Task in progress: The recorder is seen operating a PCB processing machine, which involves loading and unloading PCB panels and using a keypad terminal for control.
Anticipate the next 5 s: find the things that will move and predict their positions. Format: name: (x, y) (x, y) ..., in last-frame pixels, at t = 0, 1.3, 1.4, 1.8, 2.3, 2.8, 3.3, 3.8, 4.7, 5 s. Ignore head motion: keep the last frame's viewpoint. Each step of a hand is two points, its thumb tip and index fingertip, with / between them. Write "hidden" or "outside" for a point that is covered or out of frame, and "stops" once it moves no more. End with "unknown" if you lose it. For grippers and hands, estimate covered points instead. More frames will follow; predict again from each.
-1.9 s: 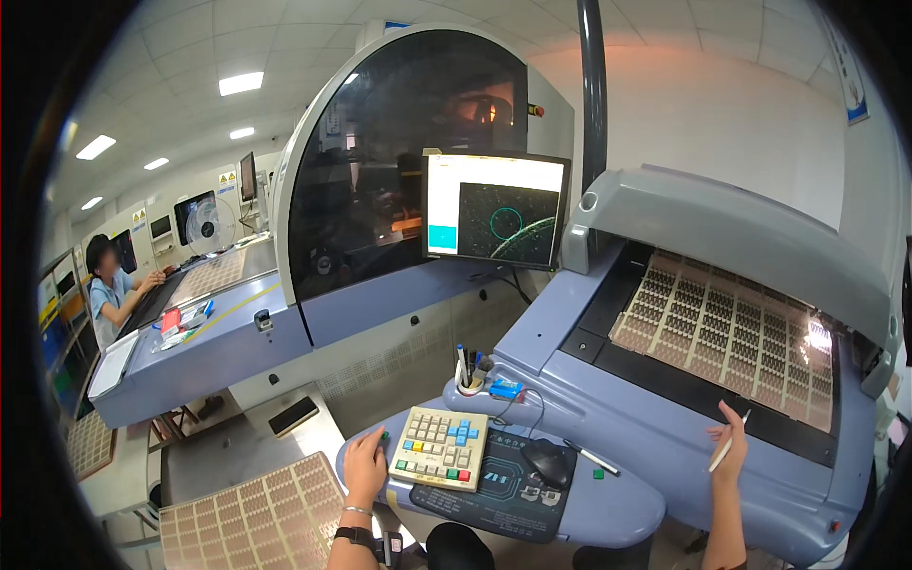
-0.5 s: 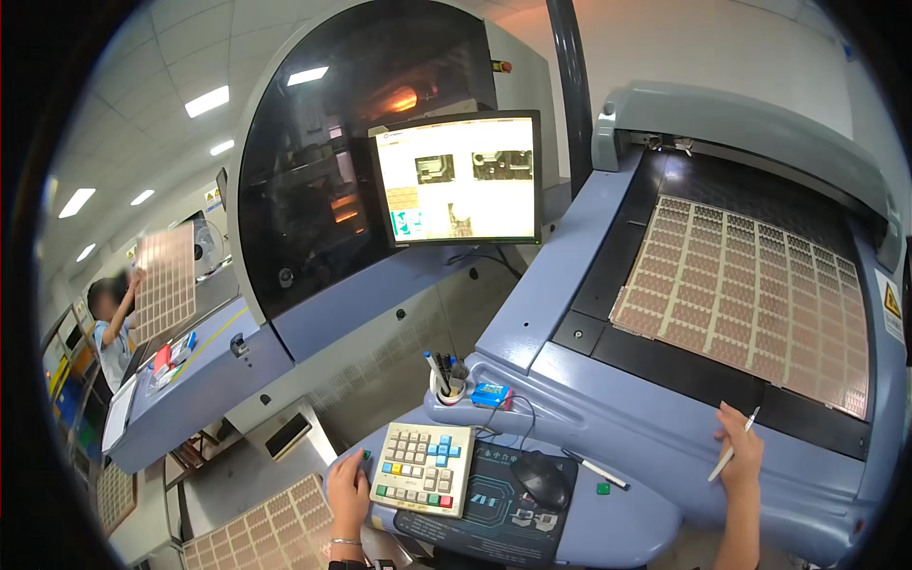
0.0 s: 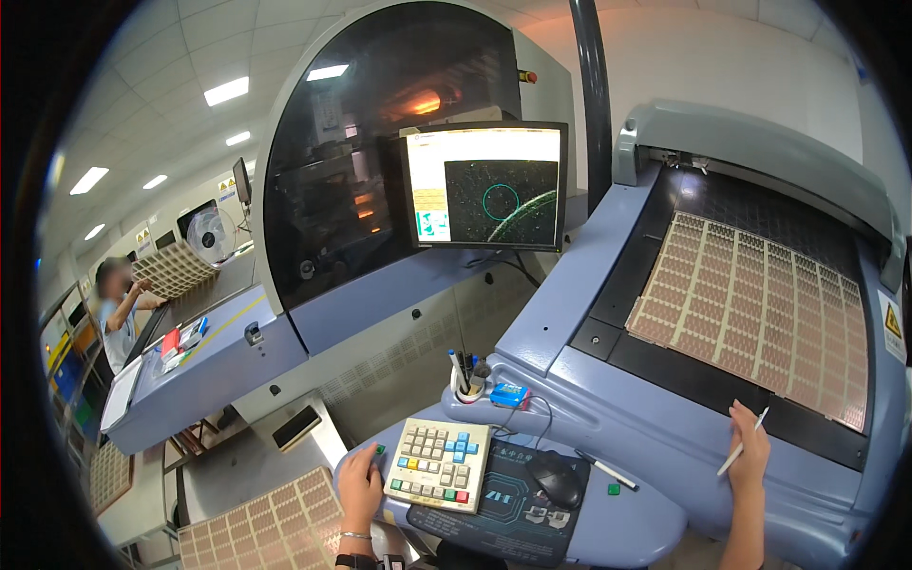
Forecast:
copper PCB panel: (754, 309) (780, 287) (795, 251) (885, 228) (794, 296) (772, 307) (767, 312) (757, 314) stops
white pen-shaped craft knife: (741, 443) (766, 326) (805, 295) (822, 343) (832, 392) (864, 396) (818, 386) (776, 433) (621, 469) (627, 470)
left hand: (373, 469)/(375, 448) (547, 471)/(588, 449) (578, 473)/(620, 454) (659, 440)/(694, 425) (712, 361)/(726, 327) (702, 373)/(710, 340) (685, 377)/(691, 348) (511, 438)/(529, 414) (384, 465)/(384, 447) (379, 468)/(376, 447)
right hand: (737, 428)/(734, 412) (758, 319)/(753, 301) (799, 285)/(789, 264) unknown

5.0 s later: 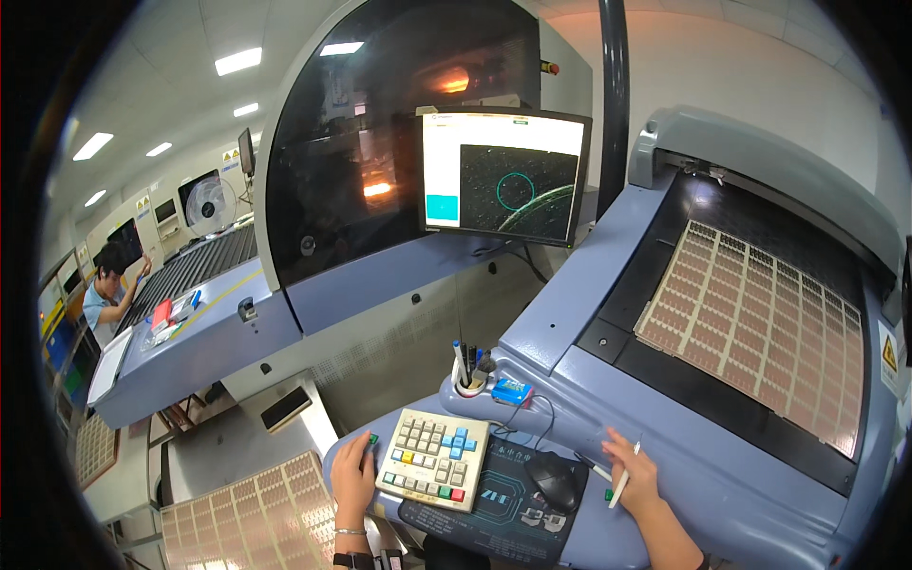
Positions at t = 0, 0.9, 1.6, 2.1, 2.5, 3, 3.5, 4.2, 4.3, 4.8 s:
white pen-shaped craft knife: (624, 476) (621, 479) (614, 477) (613, 478) (613, 478) (618, 478) (617, 478) (619, 478) (622, 480) (683, 429)
right hand: (613, 461)/(605, 446) (610, 466)/(601, 451) (600, 470)/(593, 452) (600, 471)/(592, 453) (599, 471)/(591, 452) (608, 468)/(596, 453) (608, 468)/(596, 454) (608, 468)/(597, 453) (608, 465)/(600, 451) (650, 414)/(649, 407)

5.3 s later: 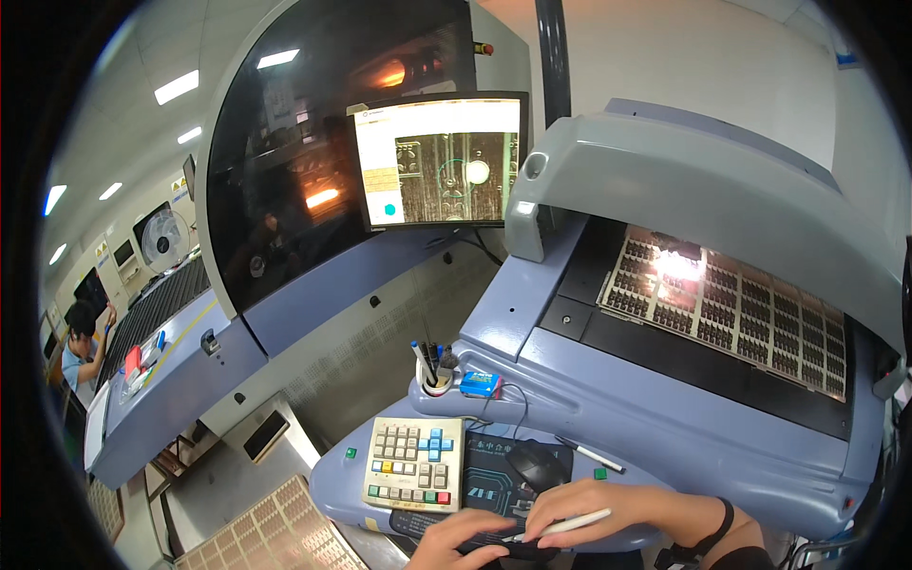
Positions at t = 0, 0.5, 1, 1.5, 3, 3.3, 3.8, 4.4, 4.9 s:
white pen-shaped craft knife: (567, 524) (583, 533) (734, 319) (706, 268) (707, 272) (706, 271) (708, 272) (707, 271) (694, 349)
left hand: (497, 539)/(500, 528) (525, 548)/(525, 550) (518, 533)/(516, 551) (580, 549)/(564, 557) (583, 547)/(559, 560) (583, 547)/(562, 560) (583, 547)/(564, 557) (581, 547)/(562, 558) (363, 493)/(376, 498)
right hand: (546, 543)/(528, 537) (560, 555)/(545, 553) (701, 309)/(700, 312) (693, 261)/(694, 259) (695, 266)/(695, 269) (695, 266)/(696, 267) (694, 268)/(695, 270) (697, 267)/(696, 268) (680, 348)/(673, 349)

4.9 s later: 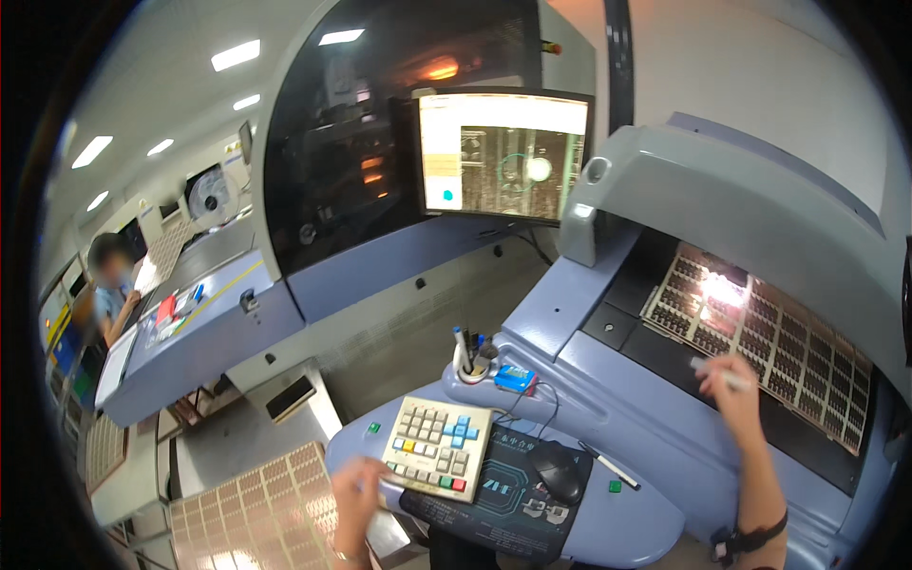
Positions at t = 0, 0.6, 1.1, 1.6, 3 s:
copper PCB panel: (762, 338) (762, 338) (762, 338) (762, 338) (775, 317)
white pen-shaped craft knife: (727, 376) (625, 493) (622, 492) (627, 493) (778, 373)
left hand: (379, 468)/(391, 475) (377, 443)/(379, 428) (374, 446)/(374, 429) unknown
right hand: (713, 373)/(707, 373) (612, 493)/(610, 482) (610, 494)/(609, 485) (613, 492)/(608, 483) (759, 392)/(768, 361)

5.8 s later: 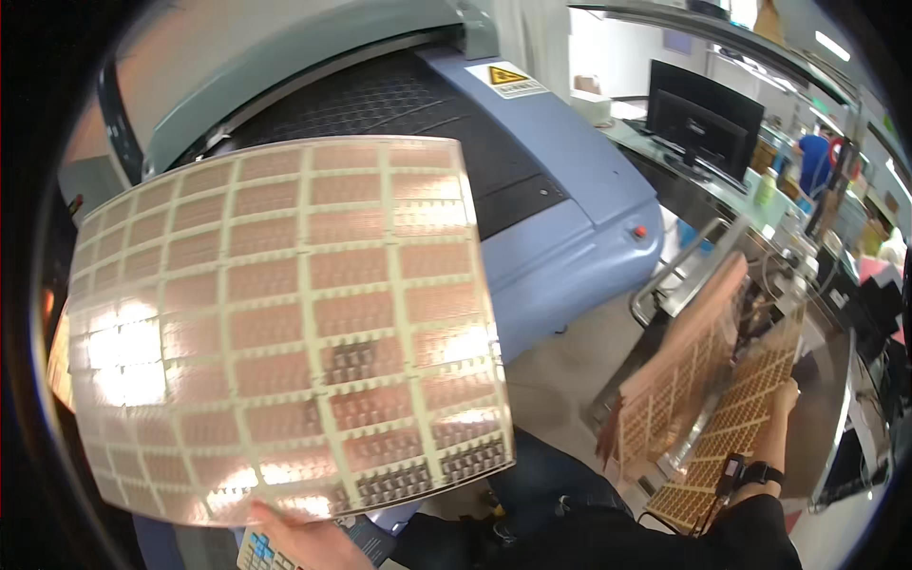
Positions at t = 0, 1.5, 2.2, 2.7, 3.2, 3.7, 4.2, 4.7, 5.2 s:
copper PCB panel: (285, 325) outside stops
copper PCB panel: (738, 420) (357, 181) (338, 201) (342, 196) (330, 205) stops
white pen-shaped craft knife: hidden hidden (495, 129) (460, 176) (376, 329) (320, 426) (325, 407) stops
left hand: (248, 508)/(251, 479) (302, 287)/(293, 270) (300, 308)/(285, 286) (306, 387)/(294, 353) outside outside outside stops
right hand: (787, 377)/(783, 378) (533, 114)/(529, 119) (479, 140)/(477, 135) (452, 190)/(443, 181) (374, 344)/(352, 346) (320, 438)/(302, 446) (327, 422)/(309, 430) stops

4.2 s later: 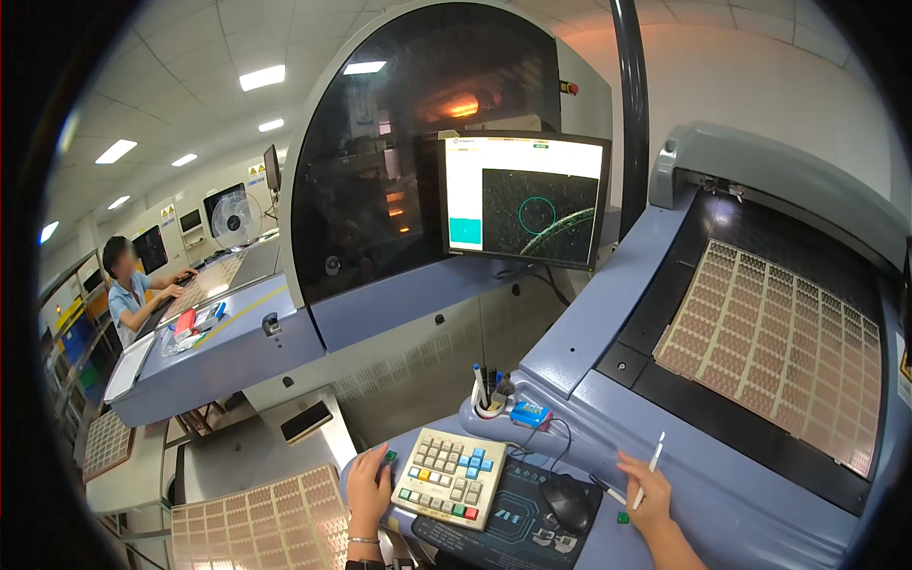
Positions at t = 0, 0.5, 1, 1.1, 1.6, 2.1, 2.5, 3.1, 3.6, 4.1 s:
right hand: (631, 477)/(620, 468) (632, 479)/(620, 469) (630, 481)/(617, 470) (628, 482)/(615, 470) (618, 485)/(609, 469) (616, 487)/(607, 470) (619, 482)/(622, 461) stops

